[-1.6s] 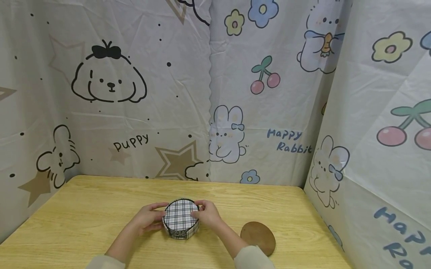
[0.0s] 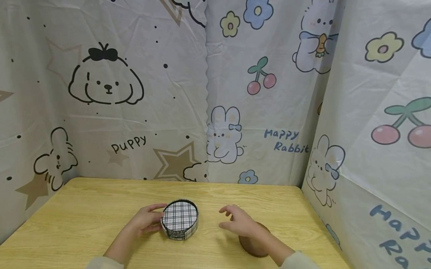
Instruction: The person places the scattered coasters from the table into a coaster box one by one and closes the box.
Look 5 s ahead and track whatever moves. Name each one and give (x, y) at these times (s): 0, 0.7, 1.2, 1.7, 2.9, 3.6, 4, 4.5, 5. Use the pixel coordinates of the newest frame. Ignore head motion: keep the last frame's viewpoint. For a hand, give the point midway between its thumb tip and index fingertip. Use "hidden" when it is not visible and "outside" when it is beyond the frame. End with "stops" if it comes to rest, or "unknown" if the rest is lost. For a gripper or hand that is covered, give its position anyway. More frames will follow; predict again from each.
round brown coaster: (256, 239) (256, 239) (256, 238) (255, 239) (225, 222) (202, 215) (191, 213) (182, 214) (179, 215)
right hand: (219, 216) (237, 229) (241, 233) (241, 234) (214, 218) (192, 213) (181, 211) (172, 212) (169, 212)

